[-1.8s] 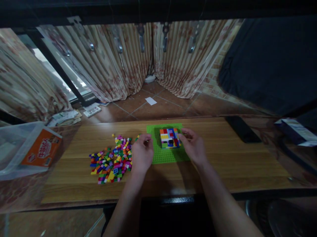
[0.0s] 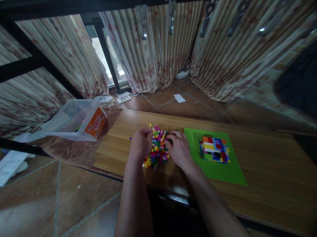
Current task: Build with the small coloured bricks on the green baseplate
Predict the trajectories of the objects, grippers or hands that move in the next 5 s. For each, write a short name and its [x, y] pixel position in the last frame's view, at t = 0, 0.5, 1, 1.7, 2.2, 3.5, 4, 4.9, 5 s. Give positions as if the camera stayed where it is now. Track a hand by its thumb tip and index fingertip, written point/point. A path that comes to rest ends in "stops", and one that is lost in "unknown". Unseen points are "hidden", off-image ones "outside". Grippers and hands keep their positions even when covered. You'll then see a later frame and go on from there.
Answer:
long yellow brick: hidden hidden hidden hidden [147, 163] [165, 140] [175, 138] [182, 141] [184, 142]
left hand: [151, 134]/[154, 135] [143, 134]/[145, 133] [139, 134]/[142, 132] [131, 127]/[133, 126] [132, 127]/[134, 126] [166, 141]/[166, 143] [179, 141]/[176, 143] [189, 142]/[185, 137] [188, 143]/[184, 139]
right hand: [166, 140]/[165, 139] [171, 139]/[169, 141] [166, 143]/[163, 144] [157, 155]/[156, 150] [150, 165]/[149, 160] [165, 145]/[164, 144] [177, 140]/[176, 140] [187, 141]/[181, 139] [189, 140]/[183, 139]

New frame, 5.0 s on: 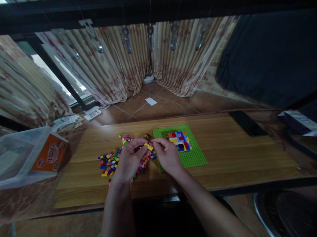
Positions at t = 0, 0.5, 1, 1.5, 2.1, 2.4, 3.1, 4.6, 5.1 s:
long yellow brick: [149, 147] hidden hidden hidden hidden hidden [130, 164] stops
left hand: [150, 146]/[149, 143] [133, 147]/[133, 144] [127, 161]/[132, 161] [128, 163]/[135, 162] [127, 163]/[134, 162] [126, 162]/[132, 161] [126, 155]/[131, 154] [130, 152]/[132, 152] [136, 149]/[138, 148]
right hand: [154, 143]/[149, 143] [156, 148]/[152, 147] [146, 157]/[144, 158] [137, 160]/[135, 161] [146, 154]/[142, 155] [150, 149]/[146, 151] [147, 146]/[146, 146] [144, 149]/[145, 149] [150, 138]/[148, 140]

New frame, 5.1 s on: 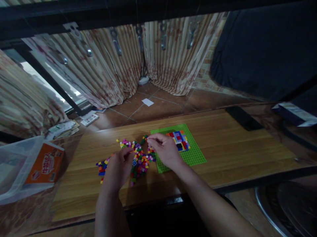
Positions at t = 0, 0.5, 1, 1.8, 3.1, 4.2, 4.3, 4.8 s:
small lavender brick: [148, 140] [177, 141] [174, 144] [177, 144] hidden [175, 144] stops
left hand: [134, 153]/[136, 151] [173, 155]/[176, 146] [177, 157]/[181, 147] [180, 157]/[179, 147] [128, 144]/[128, 144] [165, 154]/[168, 149] [172, 156]/[174, 149] [179, 159]/[179, 148]
right hand: [148, 140]/[145, 143] [181, 143]/[177, 145] [177, 144]/[174, 148] [178, 142]/[182, 144] [154, 156]/[149, 157] [177, 144]/[176, 147] stops

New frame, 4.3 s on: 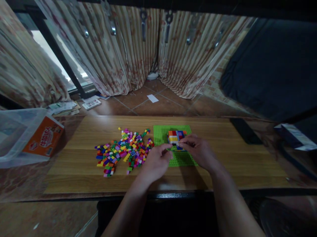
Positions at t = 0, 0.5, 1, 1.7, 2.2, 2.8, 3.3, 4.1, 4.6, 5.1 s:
small lavender brick: [178, 143] [178, 143] [179, 143] [178, 143] [180, 142] [168, 141] hidden hidden hidden hidden
small light blue brick: hidden hidden hidden hidden hidden hidden hidden [146, 146] [171, 146] [176, 145]
left hand: [172, 153]/[175, 147] [178, 157]/[179, 147] [179, 157]/[179, 146] [179, 158]/[180, 147] [178, 157]/[181, 148] [124, 133]/[123, 129] [109, 133]/[110, 130] [136, 138]/[137, 137] [171, 151]/[176, 145] [175, 152]/[177, 144]
right hand: [180, 144]/[179, 146] [180, 144]/[179, 145] [182, 143]/[181, 145] [181, 143]/[181, 145] [183, 143]/[182, 146] [169, 143]/[168, 145] [141, 158]/[137, 157] [148, 146]/[145, 147] [172, 145]/[170, 145] [177, 142]/[176, 143]

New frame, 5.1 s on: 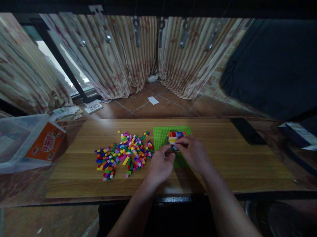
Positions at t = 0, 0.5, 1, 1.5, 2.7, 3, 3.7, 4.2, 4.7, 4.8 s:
small light blue brick: [174, 147] [174, 146] [179, 142] [178, 144] [176, 146] stops
left hand: [174, 154]/[176, 147] [174, 155]/[177, 145] [175, 154]/[175, 146] [177, 158]/[177, 148] [147, 139]/[145, 134] [117, 135]/[114, 132] [108, 137]/[106, 133] [106, 137]/[105, 134] [107, 137]/[106, 134] [109, 137]/[108, 133]
right hand: [176, 144]/[175, 145] [177, 146]/[174, 144] [182, 140]/[181, 142] [179, 143]/[180, 144] [195, 127]/[196, 136] [161, 148]/[159, 150] [149, 145]/[146, 146] [139, 143]/[140, 144] stops

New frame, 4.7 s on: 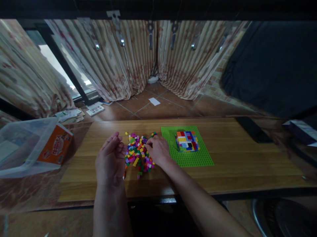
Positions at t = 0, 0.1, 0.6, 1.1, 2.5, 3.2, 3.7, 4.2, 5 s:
small white brick: hidden hidden [161, 137] [177, 142] [181, 143] [182, 142] [182, 143] stops
left hand: [120, 138]/[118, 135] [122, 138]/[120, 134] [150, 139]/[148, 136] [181, 153]/[183, 145] [183, 155]/[183, 145] [184, 155]/[184, 145] [184, 155]/[185, 146] [185, 156]/[184, 144] [185, 156]/[182, 145]
right hand: [146, 145]/[146, 146] [146, 145]/[146, 146] [163, 139]/[159, 140] [180, 143]/[176, 142] [183, 142]/[182, 143] [185, 141]/[183, 142] [186, 141]/[183, 143] [186, 142]/[183, 143] [201, 131]/[199, 131]

